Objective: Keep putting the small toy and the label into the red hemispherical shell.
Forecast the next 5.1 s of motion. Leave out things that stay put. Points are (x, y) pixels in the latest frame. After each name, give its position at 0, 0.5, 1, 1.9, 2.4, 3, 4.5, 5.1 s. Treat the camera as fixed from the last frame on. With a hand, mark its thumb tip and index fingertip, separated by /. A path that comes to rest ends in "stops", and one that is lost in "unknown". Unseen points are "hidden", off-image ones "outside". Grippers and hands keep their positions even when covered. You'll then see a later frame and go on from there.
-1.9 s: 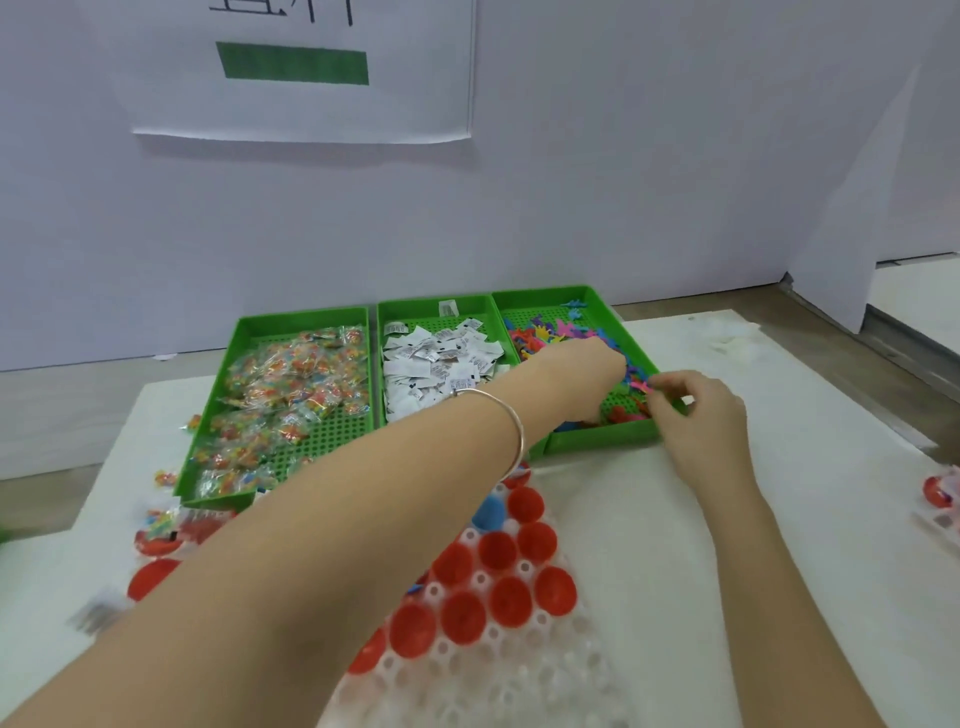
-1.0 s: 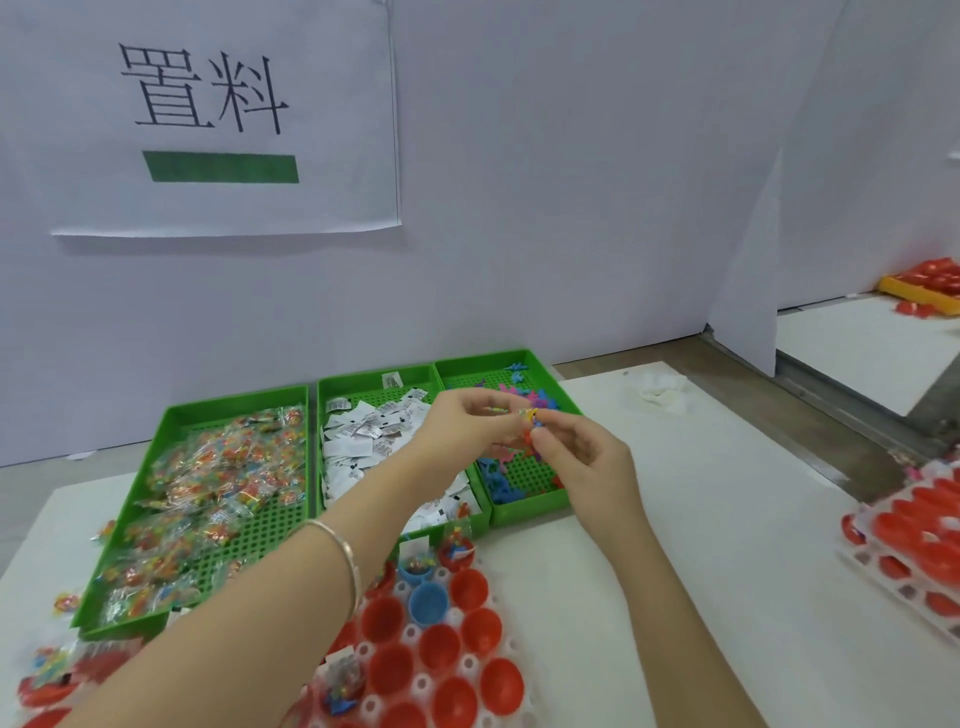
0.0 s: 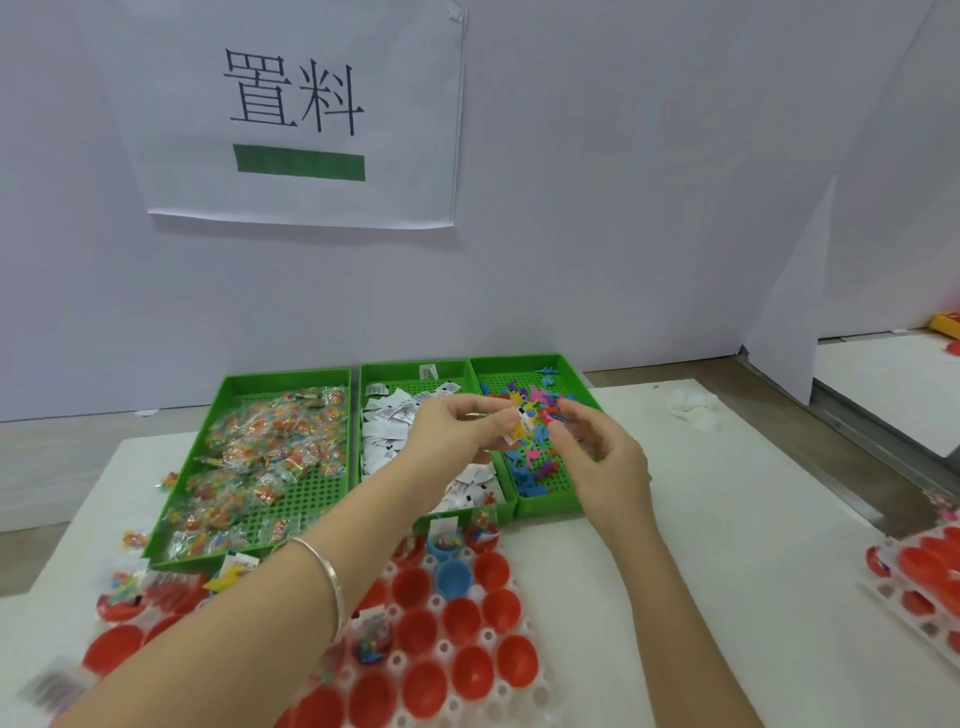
small yellow plastic toy: (519, 431) (439, 494) (417, 537) (396, 530) (406, 520) (411, 554) (411, 598) (396, 607)
white barcode label: (525, 423) (444, 488) (421, 522) (401, 506) (389, 497) hidden (404, 591) (400, 574)
small clear packet of colorful beads: hidden hidden (409, 525) (383, 541) (386, 519) hidden hidden hidden
left hand: (518, 412)/(515, 410) (446, 492)/(453, 494) (397, 521)/(400, 502) (396, 574)/(403, 515) (381, 529)/(376, 491) (403, 552)/(410, 530) (394, 689)/(425, 661) (387, 583)/(390, 584)
right hand: (546, 427)/(551, 402) (442, 502)/(438, 482) (424, 569)/(428, 508) (388, 533)/(394, 526) (403, 520)/(396, 514) (397, 554)/(408, 549) (410, 592)/(406, 593) (396, 604)/(400, 563)

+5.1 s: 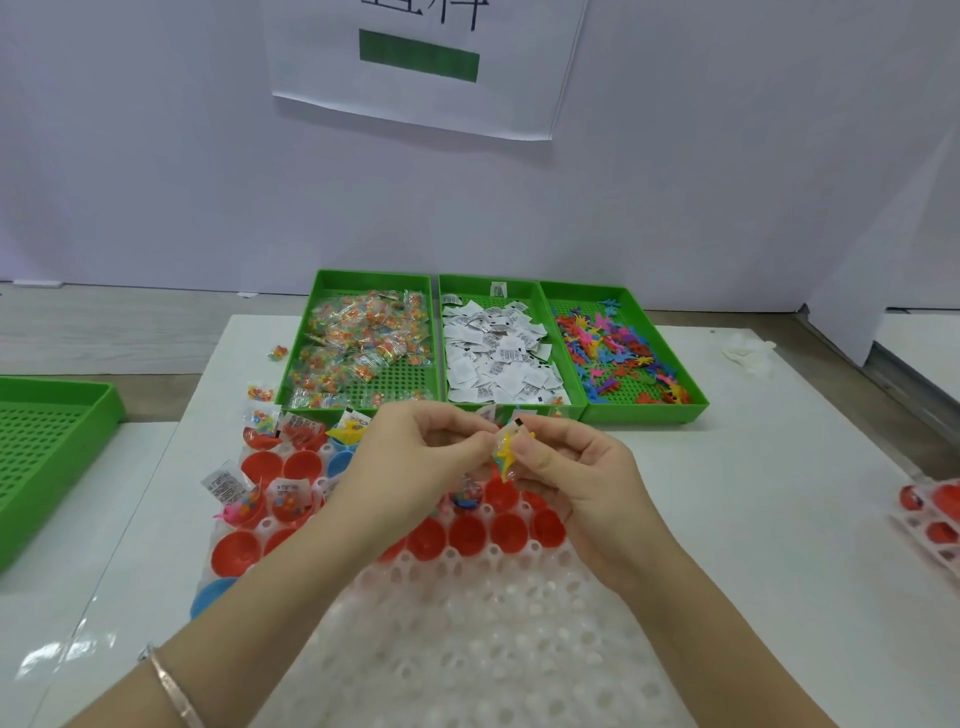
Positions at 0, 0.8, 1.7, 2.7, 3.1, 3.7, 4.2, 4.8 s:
small yellow plastic toy: (507, 455) (559, 473) hidden (523, 440) (529, 432) (534, 463) (499, 485) hidden
white barcode label: (511, 431) (486, 398) (512, 427) (514, 428) (520, 423) (527, 450) hidden hidden
left hand: (498, 437)/(502, 437) (481, 413)/(476, 406) (511, 423)/(509, 418) (511, 443)/(525, 446) (513, 447)/(533, 443) (470, 438)/(483, 419) (517, 605)/(501, 579) (529, 619)/(489, 591)
right hand: (514, 447)/(507, 425) (537, 454)/(506, 431) (519, 427)/(495, 431) (530, 425)/(523, 422) (543, 425)/(533, 419) (529, 450)/(539, 428) (500, 483)/(488, 470) (493, 483)/(486, 480)

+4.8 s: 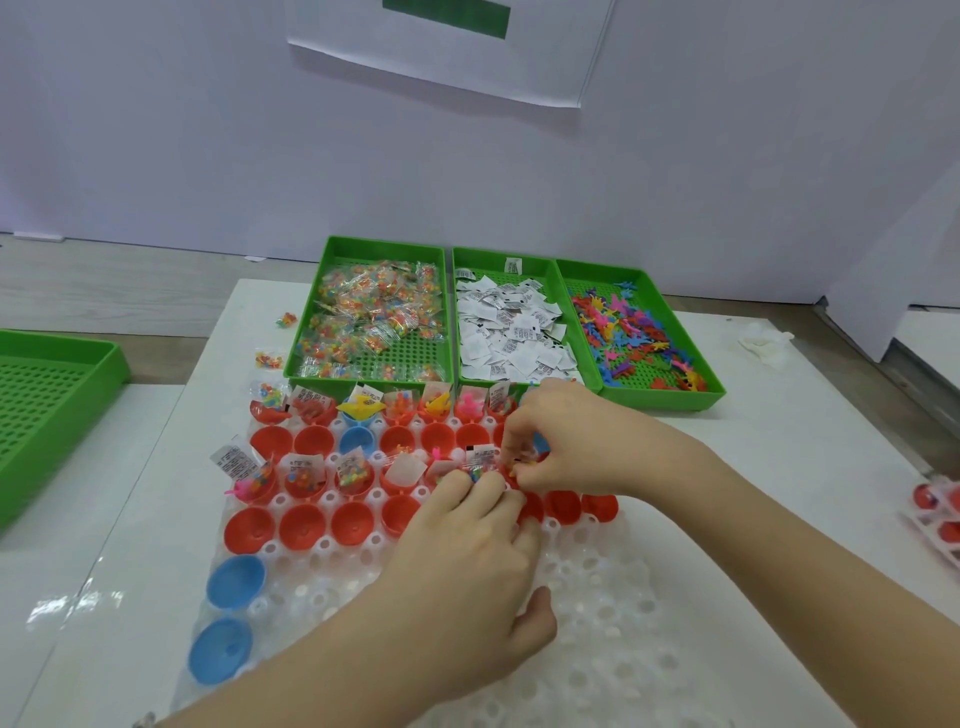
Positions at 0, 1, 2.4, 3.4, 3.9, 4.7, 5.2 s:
small purple plastic toy: hidden hidden hidden hidden hidden (631, 305) (517, 363)
white barcode label: hidden hidden (527, 354) (488, 314) (475, 325) (480, 336) (507, 354)
left hand: (540, 600)/(499, 569) (525, 545)/(509, 533) (395, 295)/(383, 302) (475, 313)/(480, 306) (465, 332)/(465, 319) (475, 341)/(472, 326) (505, 365)/(514, 352)
right hand: (506, 462)/(498, 459) (578, 416)/(571, 391) (517, 364)/(526, 361) (483, 302)/(487, 307) (580, 286)/(591, 284) (627, 319)/(629, 297) (519, 364)/(513, 345)

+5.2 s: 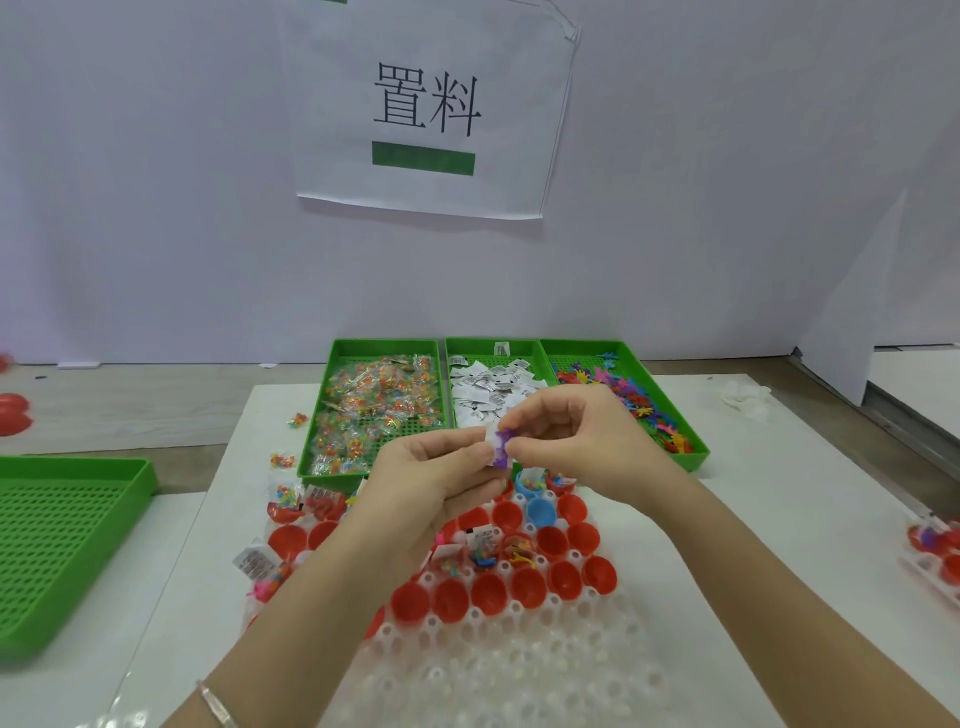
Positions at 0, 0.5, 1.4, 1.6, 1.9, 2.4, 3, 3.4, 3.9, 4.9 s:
small purple plastic toy: (502, 449) (504, 455) (559, 519) (553, 533) stops
white barcode label: (494, 441) (501, 449) (553, 517) (547, 531) (549, 533) hidden hidden hidden (552, 534) (552, 534)
left hand: (493, 452)/(500, 439) (512, 474)/(513, 446) (515, 521)/(539, 503) (557, 647)/(565, 612) (567, 655)/(549, 628) (582, 664)/(555, 598) (588, 660)/(569, 588) (567, 651)/(562, 601) (502, 414)/(522, 402) (504, 401)/(504, 403)
right hand: (505, 450)/(497, 434) (502, 463)/(491, 449) (560, 522)/(561, 515) (554, 533)/(552, 526) (553, 536)/(551, 529) (558, 537)/(561, 531) (556, 545)/(543, 517) (562, 524)/(555, 498) (619, 420)/(617, 412) (610, 412)/(614, 411)

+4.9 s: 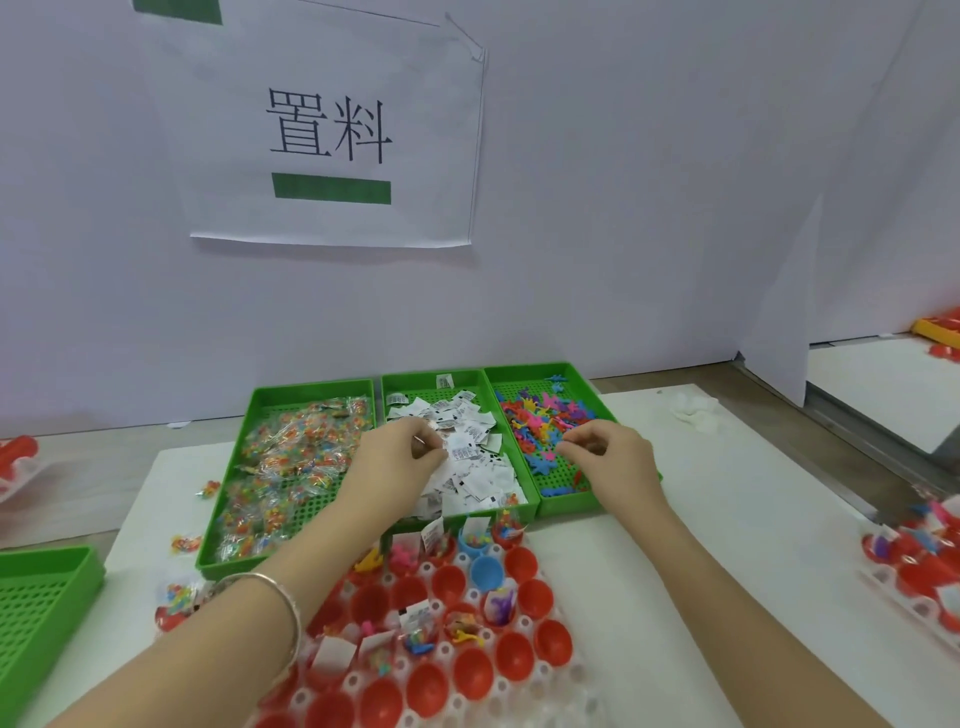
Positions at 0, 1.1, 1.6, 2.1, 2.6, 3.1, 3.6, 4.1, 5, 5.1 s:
small blue plastic toy: (552, 453) (427, 498) (435, 475) (445, 492) (377, 499) (385, 521) (540, 558) (536, 589) stops
white barcode label: (438, 450) (438, 506) (432, 484) (439, 500) (384, 509) (392, 527) (537, 563) hidden hidden hidden
left hand: (442, 445)/(441, 448) (431, 500)/(441, 473) (311, 468)/(310, 453) (311, 456)/(288, 443) (370, 496)/(377, 480) (390, 530)/(388, 494) (500, 698)/(519, 642) outside/(556, 621) outside/(535, 667) outside/(535, 672)
right hand: (556, 445)/(561, 444) (428, 480)/(436, 473) (446, 465)/(442, 459) (456, 484)/(452, 477) (387, 479)/(381, 473) (391, 502)/(391, 471) (545, 553)/(540, 544) (539, 585)/(531, 578) (527, 589)/(510, 575) (530, 596)/(511, 580)

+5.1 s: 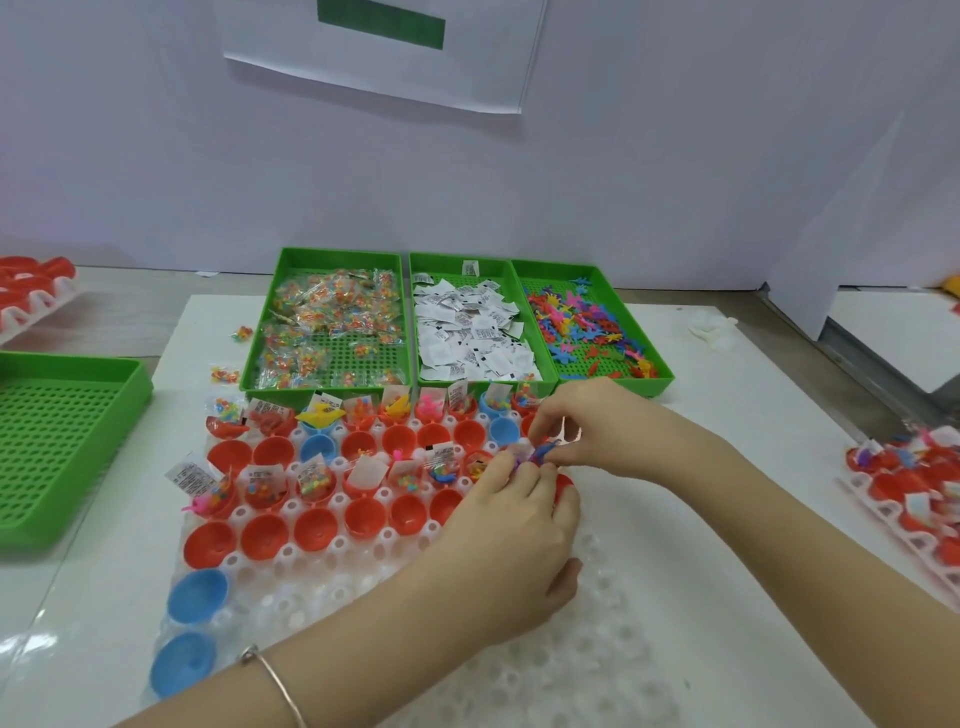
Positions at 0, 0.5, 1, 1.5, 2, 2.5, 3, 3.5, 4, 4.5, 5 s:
small red plastic toy: hidden hidden hidden (600, 376) (585, 333) (476, 416) (450, 411) (525, 363) (517, 377) (517, 392) (419, 397)
white barcode label: hidden hidden hidden hidden (486, 320) (457, 405) (453, 406) (528, 363) (517, 377) (517, 392) (422, 388)
left hand: (563, 586)/(540, 512) (578, 539)/(563, 468) (490, 341)/(504, 340) (483, 344)/(488, 346) (472, 304)/(473, 300) (454, 412)/(451, 380) (444, 418)/(447, 395) (364, 327)/(353, 328) (372, 341)/(354, 349) (364, 352)/(357, 356) (402, 385)/(419, 374)
right hand: (542, 454)/(525, 440) (557, 472)/(534, 430) (580, 341)/(580, 336) (601, 360)/(600, 363) (580, 339)/(585, 331) (486, 418)/(476, 386) (450, 428)/(449, 363) (522, 379)/(523, 349) (516, 393)/(514, 377) (516, 407)/(514, 392) (428, 416)/(428, 352)

